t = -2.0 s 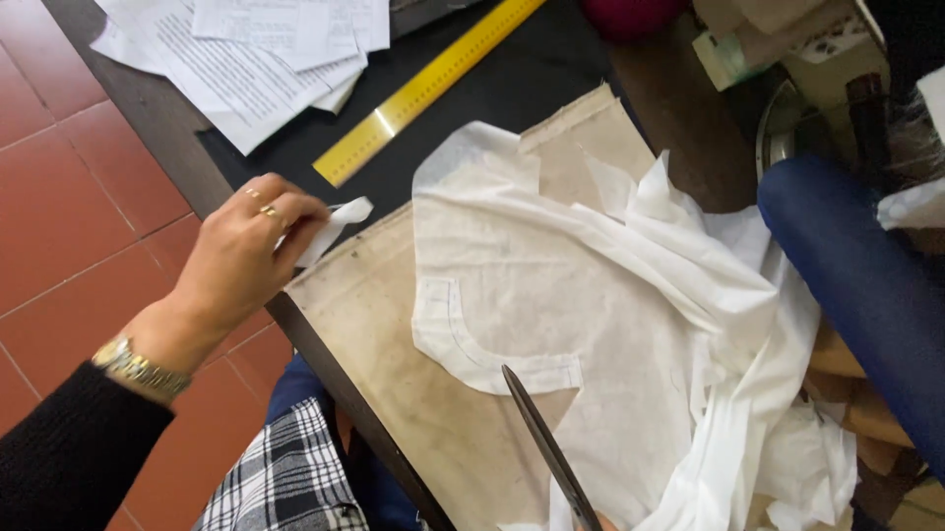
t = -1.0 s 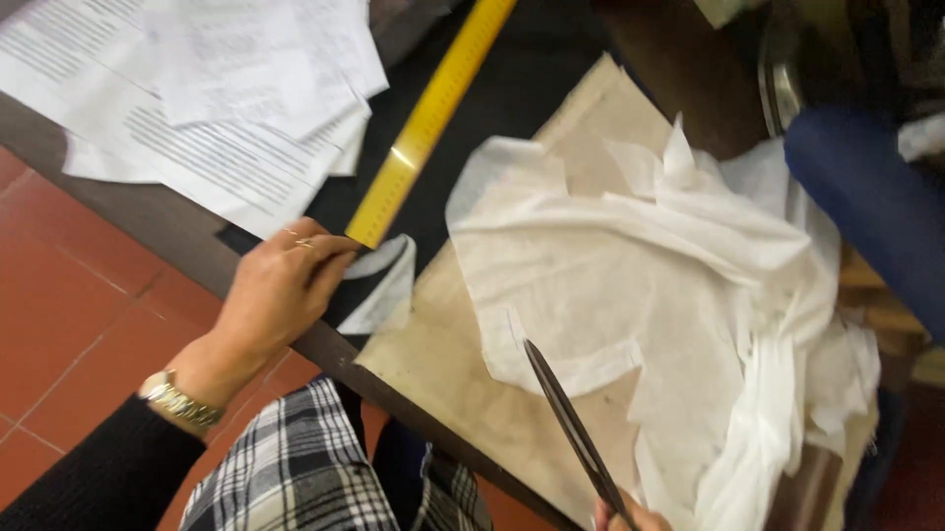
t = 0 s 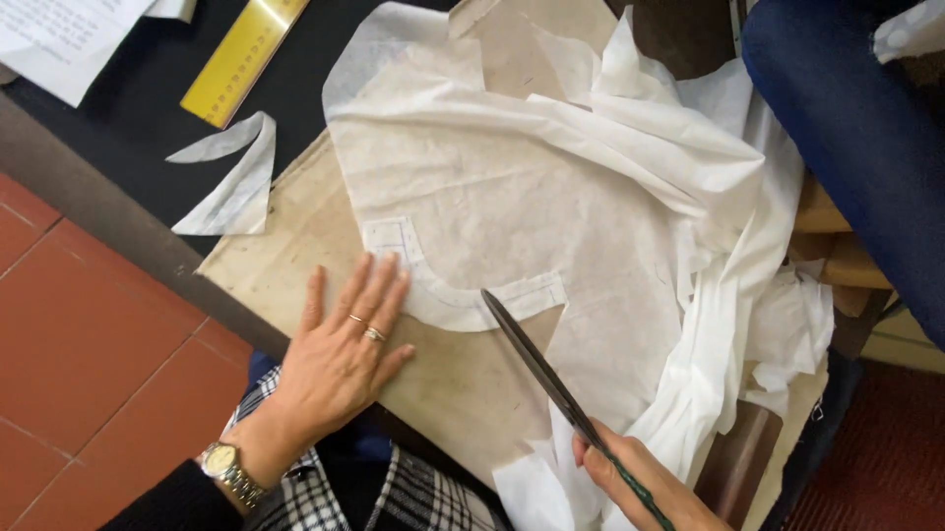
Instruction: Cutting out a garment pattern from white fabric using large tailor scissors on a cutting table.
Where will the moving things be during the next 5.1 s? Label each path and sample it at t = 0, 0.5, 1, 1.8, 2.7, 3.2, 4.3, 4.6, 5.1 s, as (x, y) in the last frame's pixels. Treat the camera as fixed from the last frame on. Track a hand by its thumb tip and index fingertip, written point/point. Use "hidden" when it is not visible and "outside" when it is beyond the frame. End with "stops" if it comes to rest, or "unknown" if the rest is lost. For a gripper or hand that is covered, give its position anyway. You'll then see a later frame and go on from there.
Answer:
large tailor scissors with green handles: (576, 413) (600, 400) (624, 402) (552, 411) (560, 409) (551, 390) stops
left hand: (418, 349)/(409, 273) (493, 391)/(511, 316) (539, 380)/(553, 306) (418, 366)/(425, 298) (375, 344)/(373, 298) stops
right hand: (588, 451)/(574, 432) (607, 423)/(596, 451) (638, 422)/(614, 451) (565, 449)/(561, 448) (590, 445)/(573, 450) (570, 420)/(554, 413) (557, 409)/(542, 409) (567, 412)/(540, 392) (567, 411)/(576, 423)

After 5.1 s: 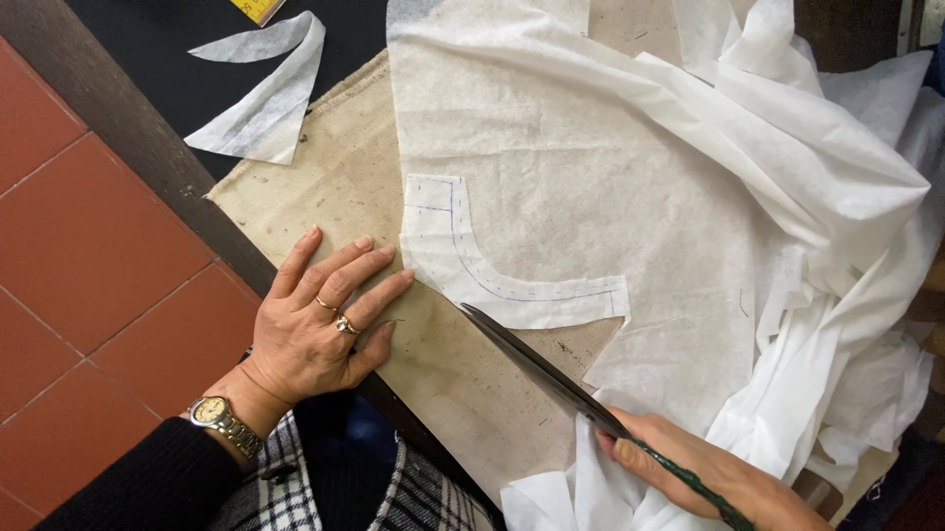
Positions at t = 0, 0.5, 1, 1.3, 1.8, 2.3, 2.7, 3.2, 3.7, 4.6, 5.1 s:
large tailor scissors with green handles: (591, 409) (589, 405) (587, 405) (587, 406) (583, 408) (581, 409) (579, 410) (577, 411) (577, 410) (569, 419) (571, 418)
left hand: (391, 320)/(409, 275) (390, 320)/(408, 275) (391, 320)/(409, 275) (391, 320)/(409, 276) (390, 320)/(410, 276) (389, 320)/(410, 276) (388, 320)/(409, 275) (388, 321)/(409, 276) (388, 317)/(411, 274) (390, 317)/(407, 269) (415, 316)/(406, 279)
right hand: (607, 449)/(613, 463) (600, 436)/(584, 449) (598, 438)/(605, 456) (602, 442)/(613, 457) (596, 443)/(583, 455) (594, 446)/(590, 459) (584, 447)/(589, 465) (582, 447)/(572, 460) (591, 452)/(577, 449) (588, 457)/(572, 459) (598, 462)/(578, 486)

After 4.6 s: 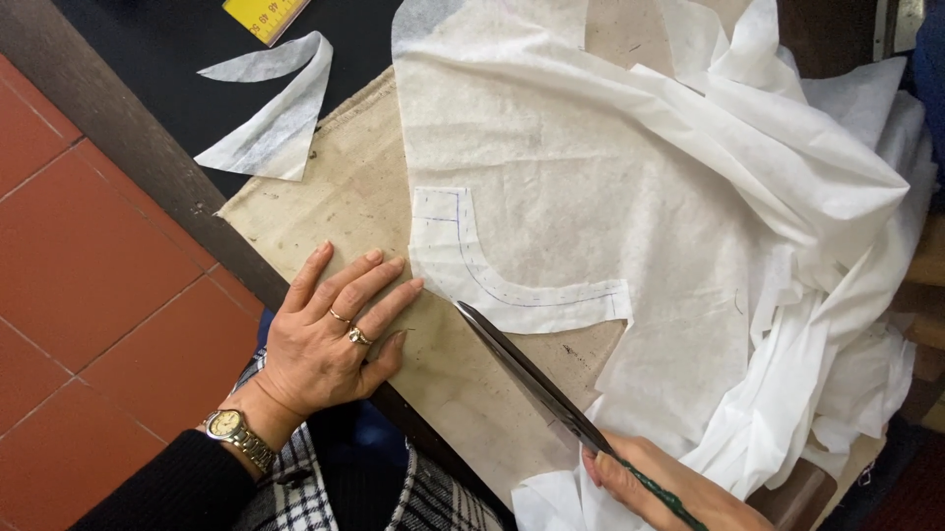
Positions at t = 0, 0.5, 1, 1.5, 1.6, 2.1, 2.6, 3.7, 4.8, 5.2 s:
left hand: (402, 329)/(418, 282) (426, 327)/(418, 292) (469, 315)/(451, 321) (471, 316)/(461, 313) (471, 315)/(460, 313) (469, 315)/(457, 306) (471, 313)/(461, 305) (471, 323)/(460, 320) (463, 333)/(463, 319) (464, 334)/(468, 317)
right hand: (596, 457)/(579, 459) (606, 461)/(586, 485) (610, 474)/(587, 478) (604, 471)/(581, 469) (602, 470)/(582, 467) (600, 472)/(587, 488) (601, 472)/(593, 498) (599, 484)/(606, 508) (602, 472)/(577, 481) (600, 472)/(581, 490)

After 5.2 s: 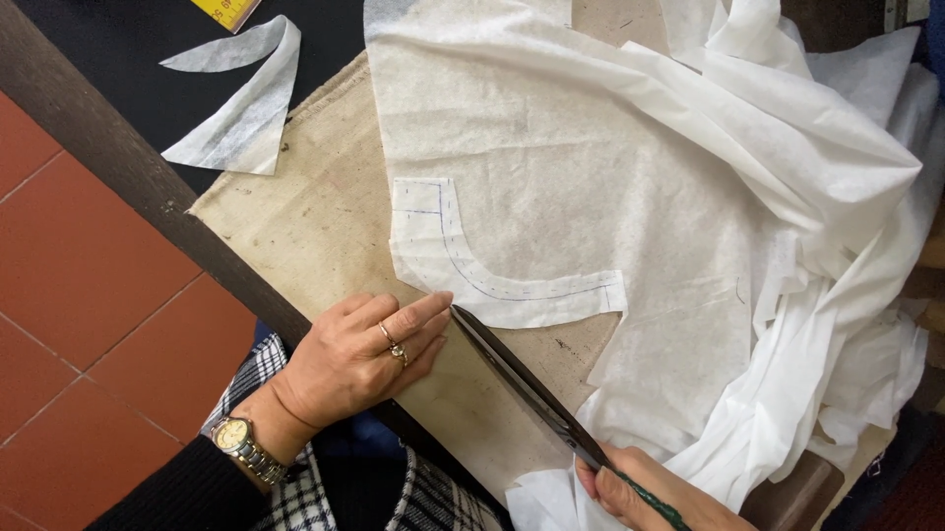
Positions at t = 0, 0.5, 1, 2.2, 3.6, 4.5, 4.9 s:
left hand: (446, 330)/(450, 313) (445, 330)/(451, 310) (453, 322)/(441, 320) (455, 301)/(439, 324) (424, 306)/(416, 317) (416, 309)/(411, 322) (419, 308)/(409, 321)
right hand: (593, 470)/(575, 487) (606, 481)/(603, 505) (595, 477)/(601, 504) (594, 468)/(594, 500) (567, 458)/(576, 487) (557, 461)/(531, 472) (567, 475)/(531, 454)

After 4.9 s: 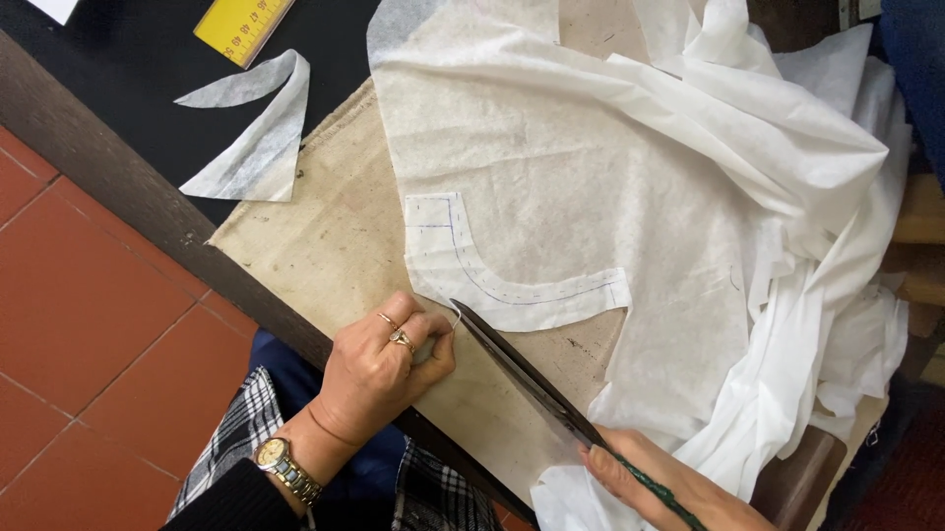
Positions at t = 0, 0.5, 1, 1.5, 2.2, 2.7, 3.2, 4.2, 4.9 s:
large tailor scissors with green handles: (573, 419) (573, 421) (566, 423) (558, 419) (554, 422) (541, 418) (538, 420) (532, 416) (540, 421)
left hand: (442, 318)/(435, 331) (442, 317)/(435, 330) (441, 319)/(433, 331) (440, 318)/(434, 329) (400, 313)/(406, 293) (389, 306)/(416, 265) (391, 303)/(428, 263) (402, 306)/(447, 241) (389, 310)/(420, 267)
right hand: (597, 466)/(558, 451) (593, 462)/(557, 443) (595, 488)/(563, 446) (571, 458)/(543, 444) (567, 461)/(546, 441) (556, 461)/(532, 435) (553, 464)/(525, 440) (545, 457)/(530, 440) (557, 469)/(530, 447)

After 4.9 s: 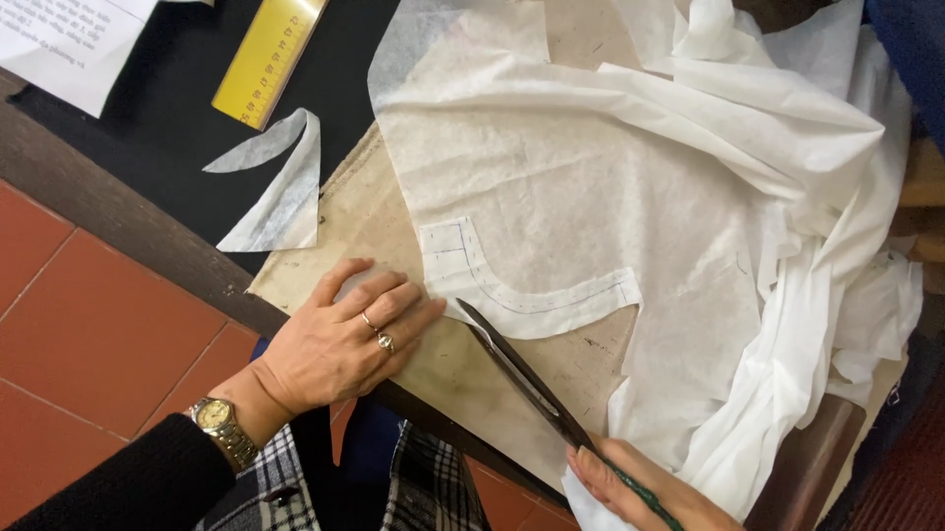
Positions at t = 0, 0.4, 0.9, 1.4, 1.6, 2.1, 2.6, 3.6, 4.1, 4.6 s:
large tailor scissors with green handles: (567, 423) (569, 424) (566, 425) (561, 423) (562, 424) (556, 423) (546, 426) (526, 427) (512, 421) (503, 421)
left hand: (421, 340)/(445, 300) (421, 339)/(444, 303) (421, 342)/(443, 304) (419, 329)/(436, 290) (419, 330)/(437, 289) (418, 327)/(437, 287) (415, 329)/(432, 291) (399, 314)/(429, 274) (402, 312)/(431, 276) (403, 294)/(436, 248)
right hand: (587, 467)/(560, 446) (595, 520)/(566, 445) (602, 525)/(573, 452) (584, 473)/(550, 452) (581, 469)/(547, 445) (561, 459)/(542, 436) (555, 463)/(535, 443) (528, 463)/(517, 423) (521, 476)/(502, 423) (515, 468)/(487, 429)

